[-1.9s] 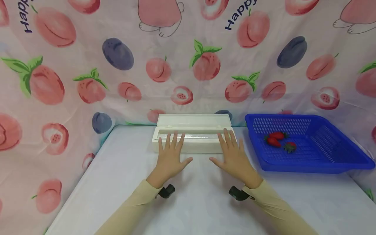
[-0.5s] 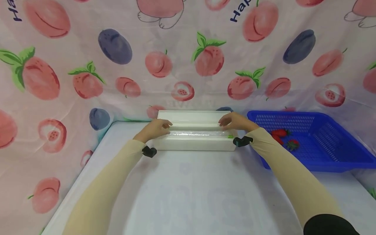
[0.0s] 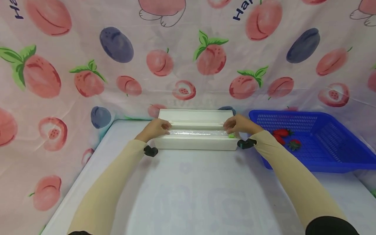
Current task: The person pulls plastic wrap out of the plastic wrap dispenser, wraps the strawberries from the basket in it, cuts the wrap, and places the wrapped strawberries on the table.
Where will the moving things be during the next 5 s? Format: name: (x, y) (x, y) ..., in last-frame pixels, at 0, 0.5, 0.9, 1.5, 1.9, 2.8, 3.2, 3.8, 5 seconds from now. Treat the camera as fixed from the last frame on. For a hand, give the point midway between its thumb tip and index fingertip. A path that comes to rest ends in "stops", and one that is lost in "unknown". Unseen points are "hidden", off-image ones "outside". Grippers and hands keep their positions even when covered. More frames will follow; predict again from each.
clear plastic wrap sheet: (197, 130) (196, 130) (197, 128) (197, 126) (197, 125) (196, 121) (196, 120) (196, 117) (197, 111)
left hand: (171, 130) (169, 129) (169, 124) (168, 119) (167, 120) (163, 112) (162, 107) (160, 102) (155, 90)
right hand: (226, 130) (227, 132) (229, 127) (229, 121) (230, 117) (232, 110) (233, 107) (235, 100) (240, 88)

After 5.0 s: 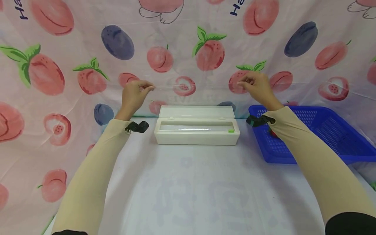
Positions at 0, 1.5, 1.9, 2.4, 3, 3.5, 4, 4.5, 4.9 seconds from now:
clear plastic wrap sheet: (197, 106) (197, 114) (196, 146) (197, 164) (199, 166) (199, 166) (196, 168) stops
left hand: (156, 87) (146, 106) (144, 166) (152, 189) (167, 179) (222, 152) (233, 141) stops
right hand: (239, 82) (248, 95) (248, 160) (238, 195) (234, 163) (237, 138) (236, 135) (234, 130) (236, 130)

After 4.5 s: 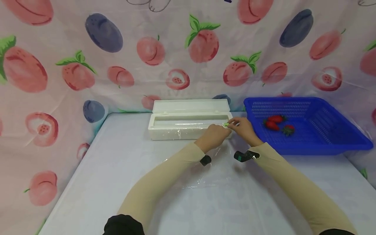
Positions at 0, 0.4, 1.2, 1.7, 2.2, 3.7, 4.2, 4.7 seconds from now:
clear plastic wrap sheet: (192, 163) (192, 163) (192, 164) (191, 163) (189, 152) (196, 160) (195, 161) (193, 161)
left hand: (226, 135) (227, 136) (225, 137) (221, 139) (231, 152) (189, 179) (178, 173) (164, 175)
right hand: (229, 124) (232, 124) (236, 124) (236, 124) (238, 126) (245, 161) (281, 116) (279, 105)

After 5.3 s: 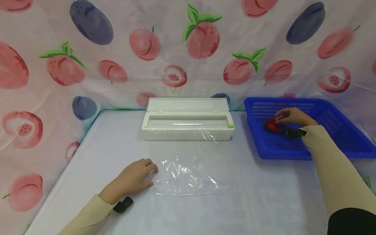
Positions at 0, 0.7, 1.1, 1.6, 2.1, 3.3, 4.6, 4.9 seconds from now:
red strawberry: (272, 127) (271, 126) (271, 123) (277, 116) (277, 110) (197, 162) (190, 175) (190, 175)
left hand: (156, 178) (156, 178) (156, 178) (156, 178) (156, 178) (157, 176) (157, 176) (164, 171)
right hand: (274, 121) (271, 127) (271, 125) (276, 115) (276, 113) (198, 162) (191, 175) (191, 175)

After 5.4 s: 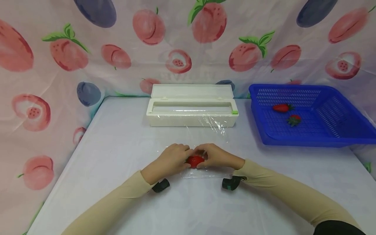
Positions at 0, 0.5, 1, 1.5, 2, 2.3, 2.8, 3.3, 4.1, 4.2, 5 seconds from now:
left hand: (193, 160) (192, 160) (193, 160) (179, 165) (176, 175) (177, 171) (179, 161) (179, 153) (195, 157) (196, 158) (194, 153)
right hand: (195, 161) (199, 160) (200, 160) (217, 161) (219, 175) (217, 171) (218, 160) (217, 153) (215, 154) (215, 154) (203, 158)

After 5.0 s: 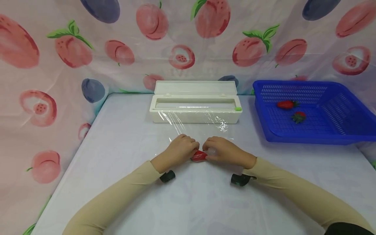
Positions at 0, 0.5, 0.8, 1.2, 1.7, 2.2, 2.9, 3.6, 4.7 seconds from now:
red strawberry: (199, 156) (199, 156) (200, 155) (200, 153) (199, 152) (198, 150) (196, 147) (197, 145) (197, 141)
clear plastic wrap sheet: (197, 137) (198, 137) (197, 136) (198, 135) (198, 134) (197, 133) (196, 132) (196, 131) (197, 127)
left hand: (197, 150) (197, 153) (196, 150) (196, 152) (194, 148) (192, 146) (192, 143) (195, 144) (195, 140)
right hand: (206, 155) (208, 152) (207, 150) (207, 148) (207, 149) (207, 149) (201, 148) (202, 146) (203, 142)

